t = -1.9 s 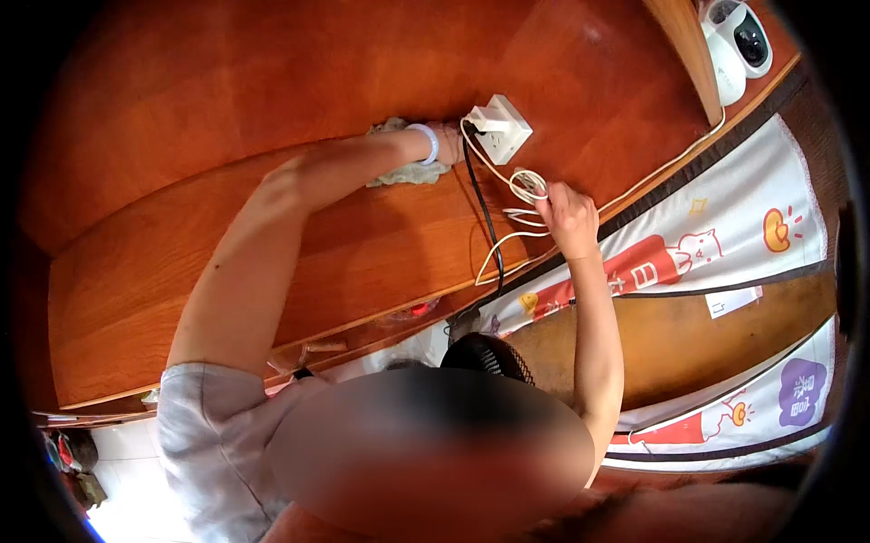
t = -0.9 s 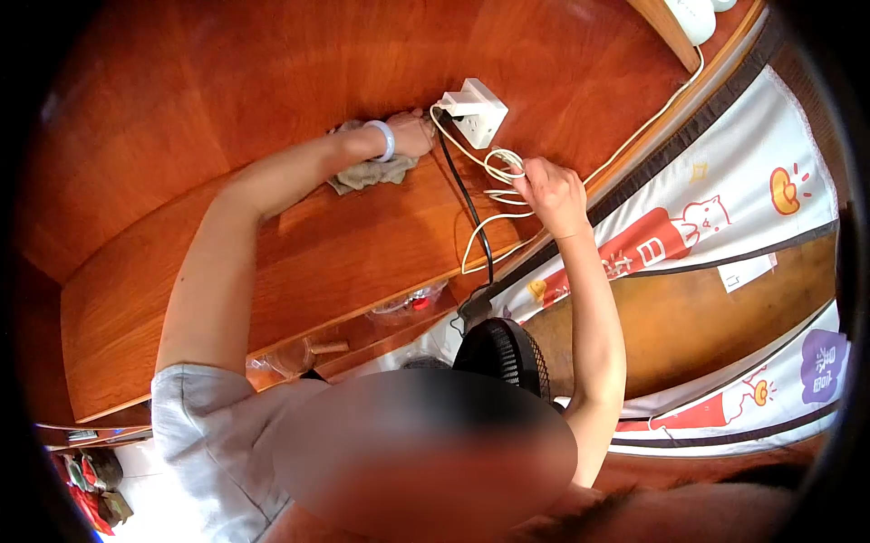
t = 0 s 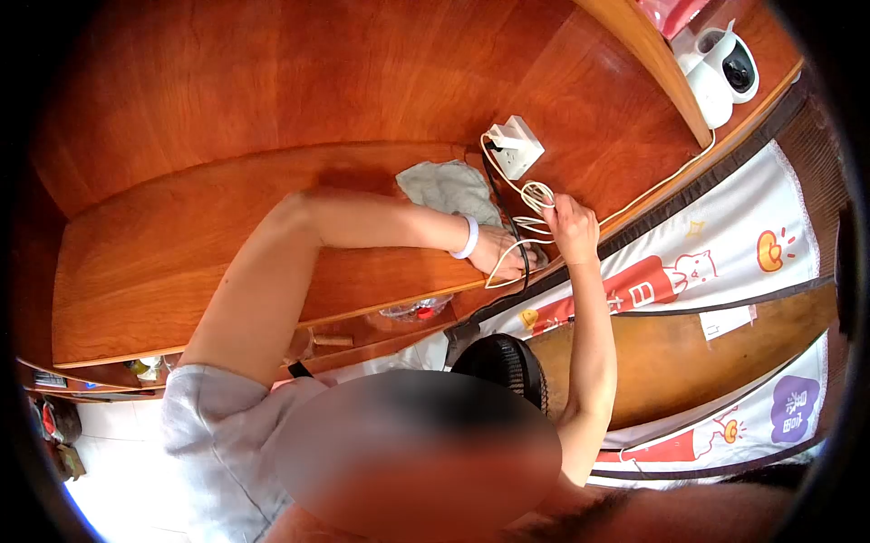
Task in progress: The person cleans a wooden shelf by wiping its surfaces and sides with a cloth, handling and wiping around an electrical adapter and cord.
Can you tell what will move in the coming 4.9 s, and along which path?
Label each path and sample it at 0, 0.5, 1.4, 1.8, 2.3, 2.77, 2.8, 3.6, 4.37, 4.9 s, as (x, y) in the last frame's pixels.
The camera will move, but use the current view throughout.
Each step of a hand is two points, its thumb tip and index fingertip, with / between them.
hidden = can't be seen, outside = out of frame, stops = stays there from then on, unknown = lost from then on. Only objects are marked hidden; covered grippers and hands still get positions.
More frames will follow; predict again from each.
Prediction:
gray cleaning cloth: (451, 191) (431, 201) (442, 211) (454, 199) (424, 142) (411, 169) (405, 166) (443, 168) (440, 169) (474, 137)
left hand: (517, 276)/(533, 266) (447, 292)/(473, 279) (454, 292)/(477, 282) (522, 277)/(534, 269) (478, 182)/(483, 175) (463, 144)/(462, 145) (456, 143)/(455, 145) (541, 139)/(554, 145) (510, 150)/(495, 136) (538, 89)/(539, 90)

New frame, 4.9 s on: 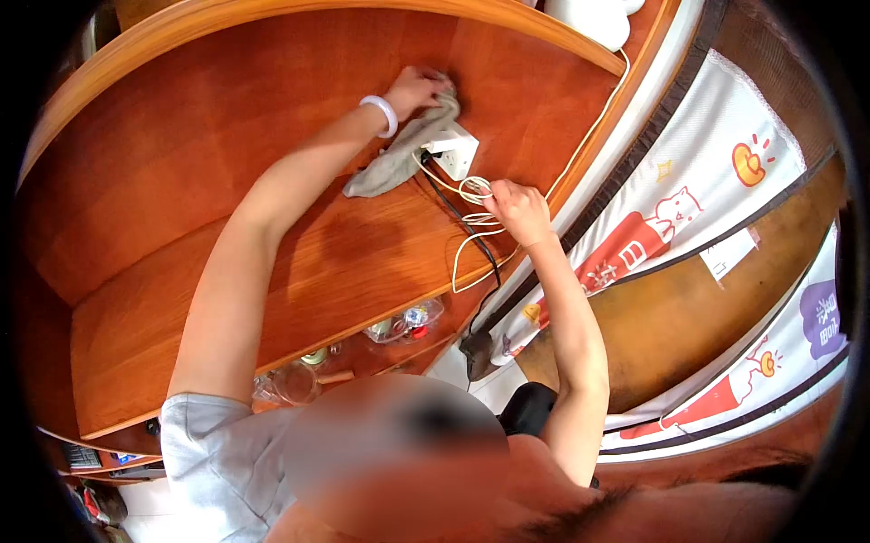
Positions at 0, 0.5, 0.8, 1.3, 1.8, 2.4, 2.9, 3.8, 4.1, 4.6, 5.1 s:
gray cleaning cloth: (404, 152) (397, 173) (413, 156) (399, 174) (392, 180) (393, 183) (393, 178) (355, 202) (307, 238) (281, 261) (249, 238)
coiled white cable: (476, 198) (477, 199) (478, 198) (477, 198) (475, 197) (474, 196) (473, 197) (470, 199) (399, 241) (372, 248) (372, 248)
black power cord with plug: (464, 224) (464, 224) (464, 224) (464, 224) (464, 224) (464, 224) (464, 224) (464, 224) (464, 224) (450, 212) (446, 216)
left hand: (448, 86)/(450, 87) (459, 124)/(453, 110) (462, 111)/(458, 102) (465, 122)/(464, 117) (431, 116)/(434, 115) (474, 142)/(475, 134) (452, 112)/(453, 111) (384, 175)/(377, 179) (317, 232)/(315, 232) (278, 264)/(280, 257) (370, 242)/(379, 225)
right hand: (484, 196)/(500, 196) (483, 197)/(498, 195) (485, 194)/(500, 193) (484, 197)/(499, 196) (484, 195)/(499, 197) (485, 199)/(496, 194) (485, 196)/(497, 195) (483, 192)/(494, 192) (408, 236)/(421, 236) (444, 194)/(444, 206) (395, 200)/(371, 215)

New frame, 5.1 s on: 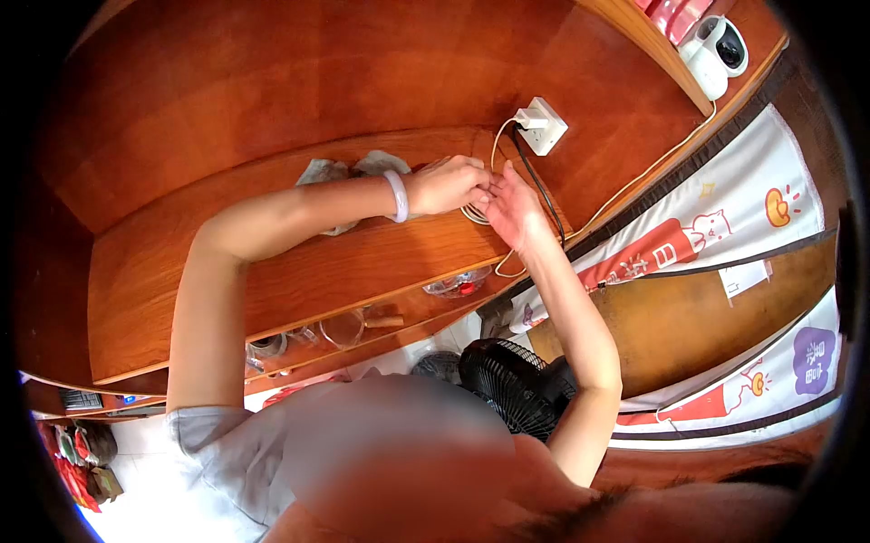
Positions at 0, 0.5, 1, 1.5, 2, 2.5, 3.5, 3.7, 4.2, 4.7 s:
gray cleaning cloth: (349, 171) (354, 193) (373, 195) (363, 159) (556, 190) (555, 193) (549, 208) (545, 204) (548, 196) (556, 186)
left hand: (481, 197)/(489, 184) (349, 139)/(352, 154) (339, 209)/(333, 209) (346, 107)/(339, 116) (428, 157)/(433, 171) (420, 160)/(425, 163) (408, 155)/(413, 159) stops
right hand: (506, 164)/(479, 172) (397, 200)/(407, 155) (404, 175)/(417, 143) (409, 138)/(389, 131) (607, 123)/(601, 114) (560, 138)/(568, 136) (541, 154)/(542, 155) (539, 156)/(541, 157) (540, 140)/(545, 141) (554, 125)/(561, 132)

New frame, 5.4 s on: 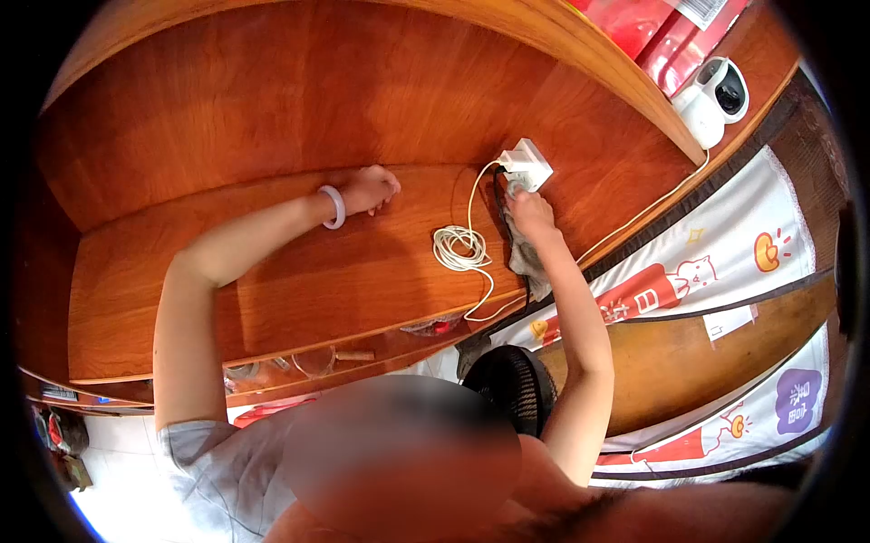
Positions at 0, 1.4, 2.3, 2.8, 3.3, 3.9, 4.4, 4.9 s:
gray cleaning cloth: (523, 248) (588, 249) (569, 220) (525, 242) (518, 227) (466, 173) (502, 196) (517, 216)
black power cord with plug: (503, 220) (503, 220) (502, 243) (469, 246) (476, 244) (448, 242) (455, 239) (460, 250)
left hand: (390, 188)/(396, 195) (438, 168)/(435, 167) (503, 214)/(503, 222) (474, 226)/(471, 200) (480, 251)/(479, 251) (452, 215)/(439, 218) (462, 208)/(455, 216) (464, 218)/(457, 224)
right hand: (509, 201)/(518, 201) (606, 196)/(612, 204) (592, 178)/(600, 176) (506, 262)/(536, 234) (504, 240)/(542, 208) (464, 179)/(468, 174) (476, 178)/(481, 177) (506, 227)/(518, 224)

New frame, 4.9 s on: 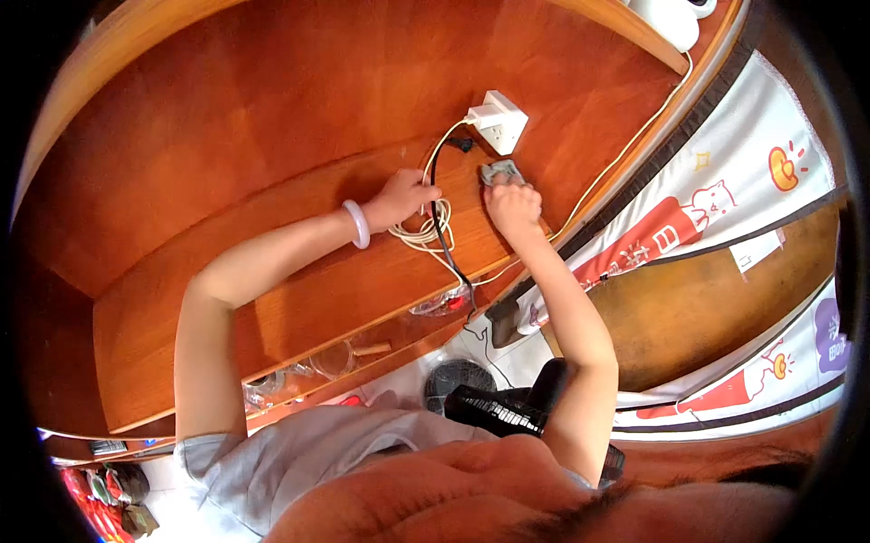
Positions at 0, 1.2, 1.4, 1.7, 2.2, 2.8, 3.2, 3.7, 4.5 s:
gray cleaning cloth: (500, 174) (510, 196) stops
black power cord with plug: (438, 224) (501, 262) (505, 268) (497, 281) (492, 233) (488, 222) stops
left hand: (437, 189)/(432, 196) (480, 177)/(465, 163) (500, 234)/(456, 219) (483, 229)/(454, 223) (472, 138)/(466, 145) (478, 122)/(471, 119) (476, 126)/(473, 123) (472, 128)/(481, 132) (482, 132)/(473, 139)
right hand: (491, 188)/(504, 182) (481, 227)/(507, 208) (487, 228)/(508, 209) (483, 224)/(509, 208) (491, 220)/(510, 206) (497, 218)/(512, 208) (494, 220)/(508, 207) (493, 223)/(506, 205) (496, 219)/(504, 200)

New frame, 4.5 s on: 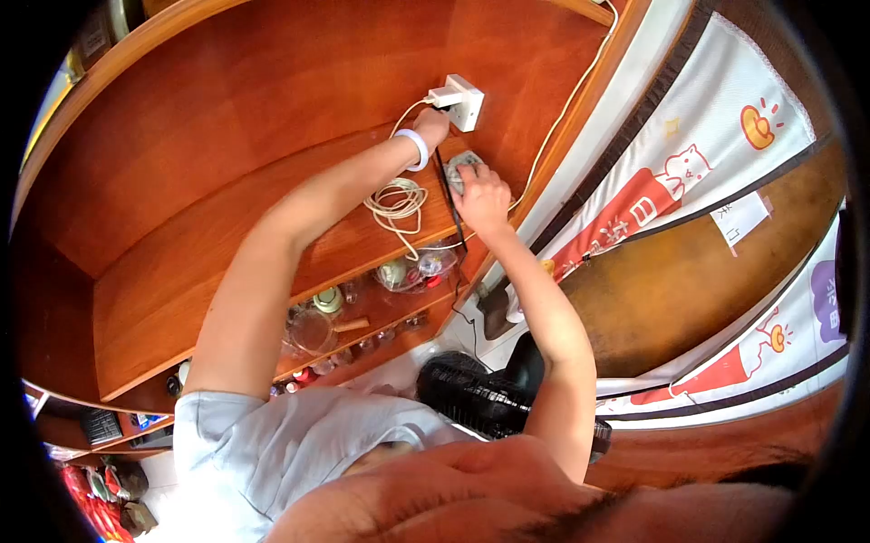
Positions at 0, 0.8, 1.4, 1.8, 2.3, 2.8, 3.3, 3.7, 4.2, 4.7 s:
gray cleaning cloth: (464, 167) (659, 213) (633, 320) (494, 206) (584, 182) (553, 187) stops
coiled white cable: (397, 201) (418, 191) (467, 170) (456, 169) (456, 160) (460, 162) (471, 168) (451, 151) (449, 147) (424, 118)
black power cord with plug: (446, 187) (471, 169) stops
left hand: (444, 112)/(437, 120) (405, 207)/(412, 189) (459, 178)/(448, 167) (443, 235)/(444, 197) (477, 195)/(457, 182) (447, 180)/(437, 159) (470, 184)/(456, 169) (432, 153)/(440, 147) (432, 160)/(433, 155) (436, 139)/(444, 126)
right hand: (455, 186)/(461, 168) (658, 203)/(670, 184) (636, 306)/(640, 301) (494, 214)/(505, 202) (593, 167)/(604, 159) (558, 171)/(573, 165) stops

